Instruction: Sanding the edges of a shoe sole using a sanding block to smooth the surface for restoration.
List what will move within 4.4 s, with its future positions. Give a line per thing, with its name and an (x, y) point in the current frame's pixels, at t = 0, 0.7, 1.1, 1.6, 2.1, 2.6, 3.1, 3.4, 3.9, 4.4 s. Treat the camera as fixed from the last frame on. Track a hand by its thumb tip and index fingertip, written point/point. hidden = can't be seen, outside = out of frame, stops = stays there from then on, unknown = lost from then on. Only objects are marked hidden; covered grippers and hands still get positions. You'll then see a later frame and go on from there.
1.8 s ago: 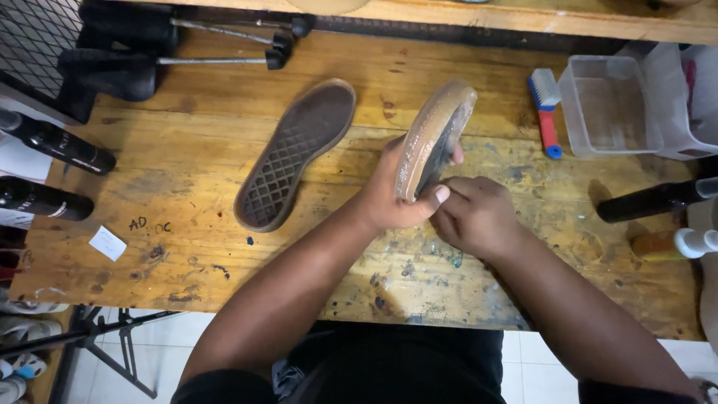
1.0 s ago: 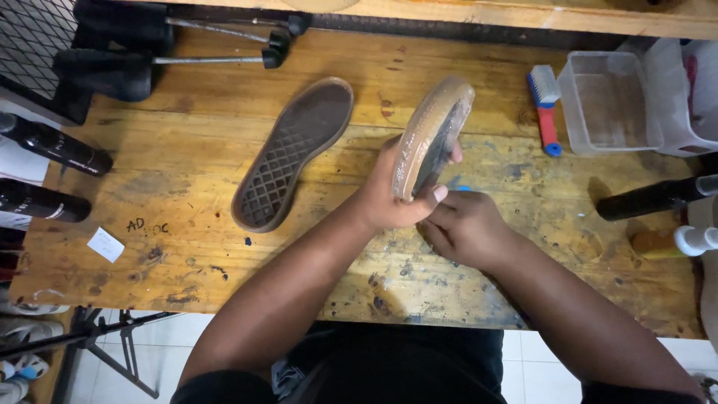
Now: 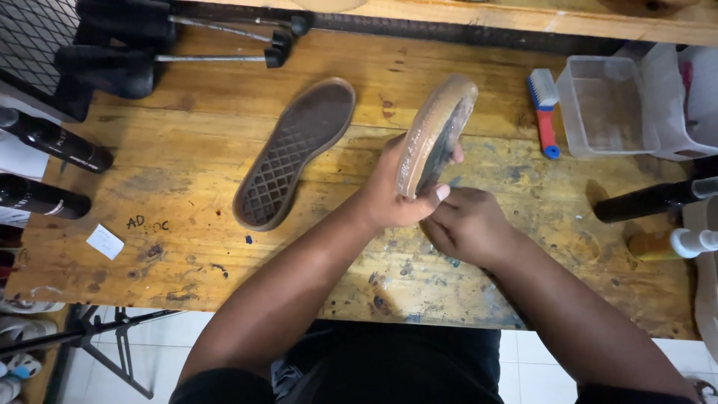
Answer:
left hand: (448, 184)/(453, 153) (449, 185)/(460, 127) (450, 189)/(464, 122) (451, 190)/(460, 115) (450, 188)/(459, 116) (449, 191)/(461, 119) (448, 181)/(455, 125) (447, 178)/(452, 128) (446, 181)/(453, 120) (450, 181)/(454, 114)
right hand: (426, 208)/(424, 210) (428, 211)/(424, 212) (432, 209)/(428, 213) (435, 200)/(433, 204) (432, 206)/(433, 210) (440, 197)/(436, 201) (437, 194)/(435, 195) (442, 187)/(445, 168) (439, 184)/(437, 185) (437, 176)/(439, 180)

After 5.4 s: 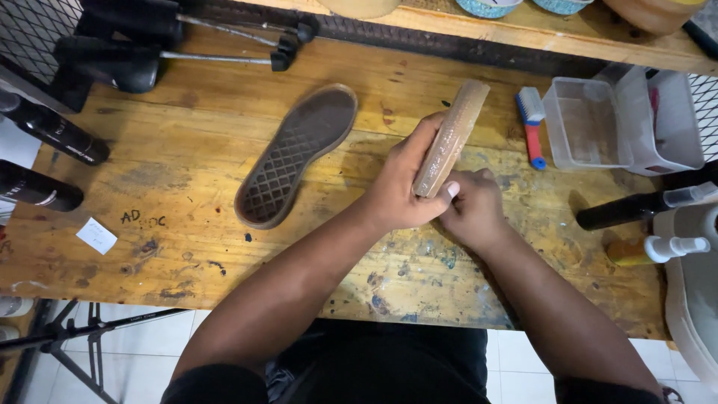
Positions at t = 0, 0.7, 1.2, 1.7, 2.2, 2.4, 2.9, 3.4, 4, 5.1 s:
tan rubber shoe sole: (451, 138) (452, 133) (455, 135) (450, 134) (458, 151) (453, 151) (446, 143) stops
right hand: (433, 183)/(442, 202) (435, 191)/(445, 206) (433, 195)/(444, 204) (434, 193)/(444, 204) (427, 200)/(438, 202) (426, 202)/(435, 206) (428, 203)/(439, 215) stops

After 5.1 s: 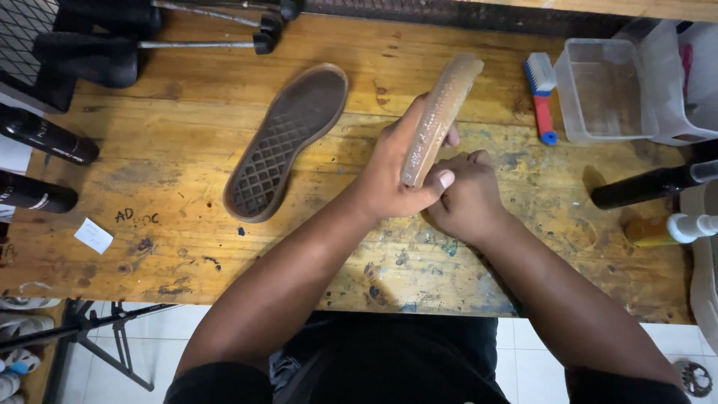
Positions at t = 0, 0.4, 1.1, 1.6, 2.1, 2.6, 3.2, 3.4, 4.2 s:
tan rubber shoe sole: (440, 121) (437, 122) (437, 137) (406, 147) (400, 158) (412, 162) (417, 163) stops
left hand: (448, 170)/(456, 108) (450, 171)/(456, 100) (449, 184)/(457, 116) (436, 181)/(445, 106) (433, 191)/(446, 125) (447, 196)/(460, 143) (447, 192)/(460, 137) (447, 188)/(455, 125) (448, 193)/(457, 127)

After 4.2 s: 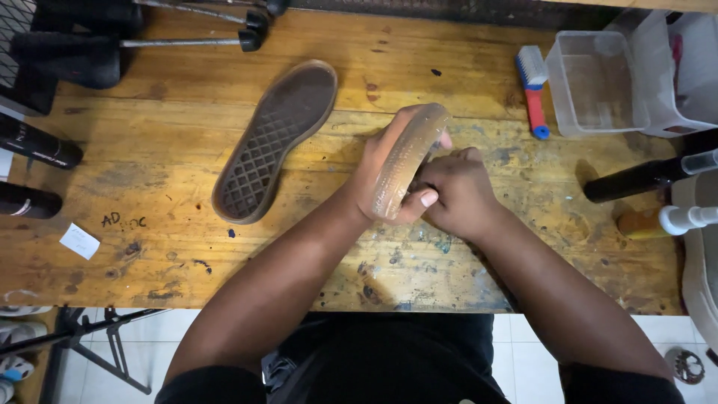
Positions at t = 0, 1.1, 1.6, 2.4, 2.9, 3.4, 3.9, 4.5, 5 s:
tan rubber shoe sole: (408, 160) (393, 156) (391, 150) (399, 154) (347, 196) (352, 218) (354, 235) (352, 230) (354, 229)
small dark sanding block: hidden (414, 178) (416, 175) (409, 192) (409, 191) hidden hidden hidden hidden
left hand: (439, 191)/(447, 123) (426, 186)/(434, 113) (424, 188)/(432, 113) (430, 221)/(444, 105) (362, 260)/(380, 139) (366, 264)/(380, 177) (378, 231)/(395, 186) (374, 223)/(392, 181) (372, 221)/(392, 182)
right hand: (414, 184)/(423, 195) (418, 182)/(419, 181) (419, 184)/(418, 182) (415, 199)/(417, 195) (411, 198)/(411, 195) (410, 201)/(406, 197) (407, 208)/(406, 209) (410, 209)/(405, 212) (413, 203)/(408, 200)

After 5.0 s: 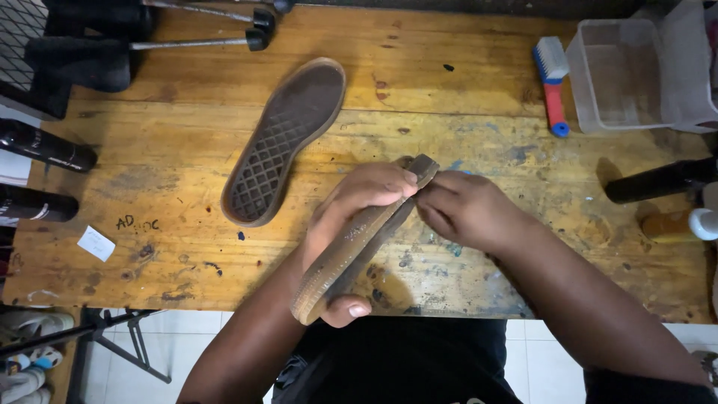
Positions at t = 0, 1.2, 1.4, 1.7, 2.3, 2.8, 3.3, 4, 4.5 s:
left hand: (380, 230)/(400, 190) (372, 222)/(397, 188) (372, 224)/(397, 192) (374, 220)/(399, 190) (370, 220)/(397, 193) (362, 236)/(396, 189) (365, 229)/(393, 190) (375, 225)/(401, 191) (368, 265)/(395, 164)

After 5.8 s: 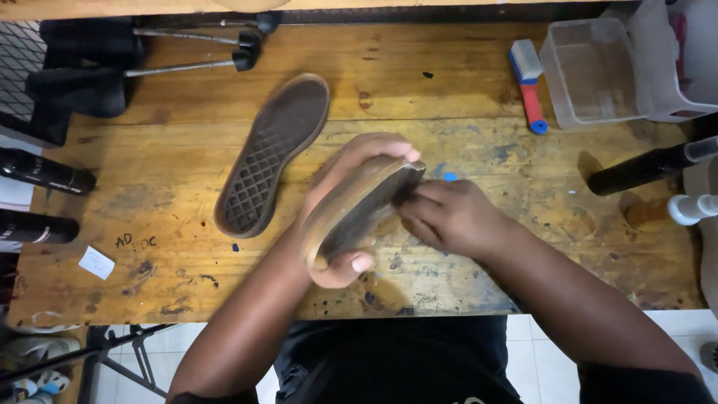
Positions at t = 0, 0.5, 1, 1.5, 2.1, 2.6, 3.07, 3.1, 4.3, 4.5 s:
tan rubber shoe sole: (361, 211) (353, 221) (352, 228) (359, 230) (357, 231) (355, 230) (352, 227) (351, 228) (353, 232) (349, 227)
left hand: (366, 258)/(403, 156) (360, 274)/(397, 168) (363, 284)/(399, 177) (366, 286)/(407, 183) (365, 284)/(406, 184) (366, 284)/(403, 181) (365, 278)/(400, 175) stops

